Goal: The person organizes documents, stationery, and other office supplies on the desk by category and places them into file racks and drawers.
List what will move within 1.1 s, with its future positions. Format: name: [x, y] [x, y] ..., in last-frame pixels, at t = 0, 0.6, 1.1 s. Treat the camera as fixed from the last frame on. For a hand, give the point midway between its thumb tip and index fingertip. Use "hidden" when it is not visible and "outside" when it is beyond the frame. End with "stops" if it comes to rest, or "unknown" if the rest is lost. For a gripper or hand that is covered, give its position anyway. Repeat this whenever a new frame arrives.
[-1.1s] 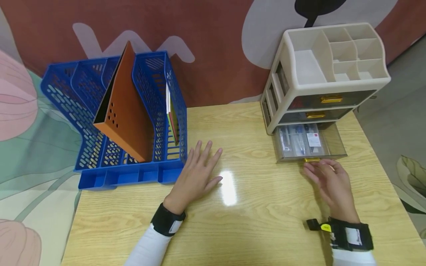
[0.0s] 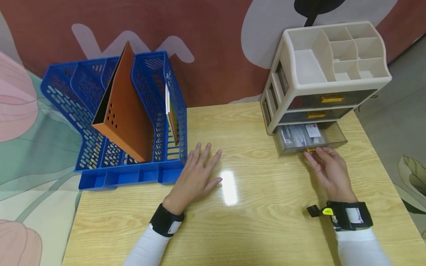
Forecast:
translucent gray drawer with yellow handle: [311, 140] [307, 132] [305, 128]
right hand: [320, 148] [315, 135] [312, 128]

